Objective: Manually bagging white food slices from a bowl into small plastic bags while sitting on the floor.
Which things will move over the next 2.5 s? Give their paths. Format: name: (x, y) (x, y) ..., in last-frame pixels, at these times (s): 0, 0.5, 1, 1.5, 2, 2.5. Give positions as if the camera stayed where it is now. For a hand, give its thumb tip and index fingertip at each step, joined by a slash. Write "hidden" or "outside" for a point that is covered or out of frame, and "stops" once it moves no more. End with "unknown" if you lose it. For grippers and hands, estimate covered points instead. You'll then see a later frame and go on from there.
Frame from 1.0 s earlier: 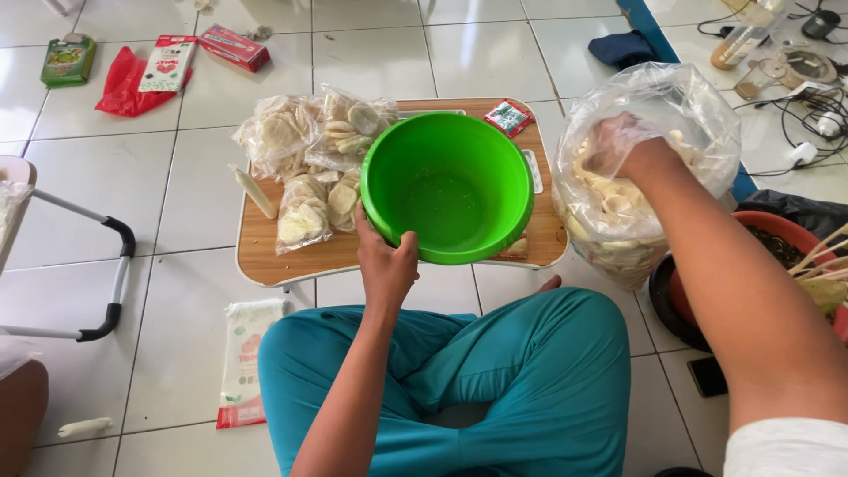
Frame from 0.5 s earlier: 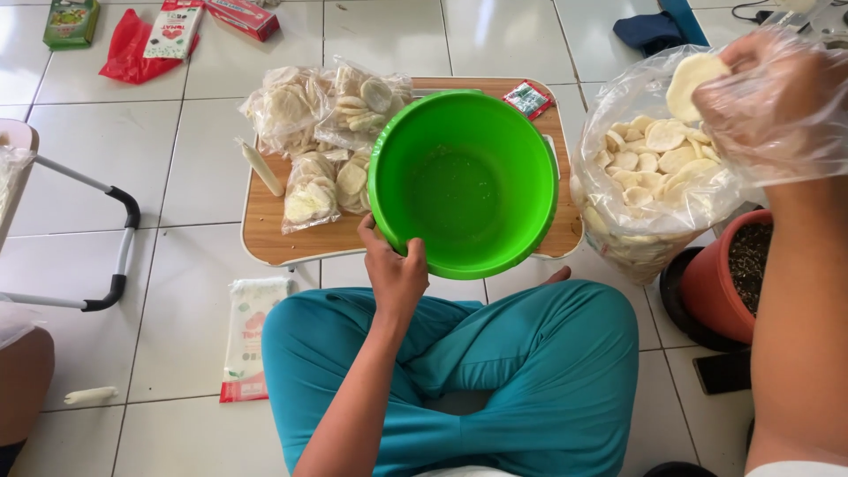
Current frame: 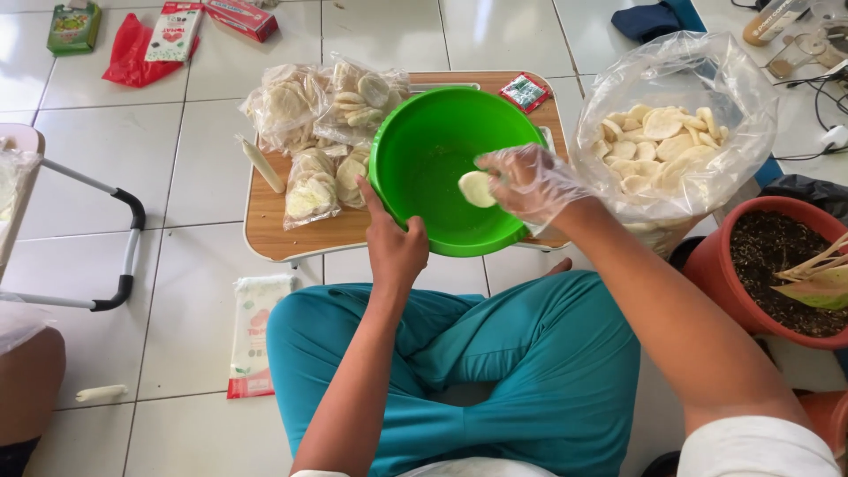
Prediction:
green plastic bowl: (457, 171) (461, 169) (466, 169) (463, 184) stops
round white food slice: (478, 188) (455, 182) stops
left hand: (407, 223)/(359, 178) (409, 187)/(360, 145) (396, 168)/(390, 117) (403, 177)/(405, 114) stops
right hand: (496, 176)/(483, 164) (519, 197)/(513, 186) (510, 205)/(513, 197) (635, 141)/(647, 138) (633, 126)/(635, 127) (631, 118)/(635, 125)

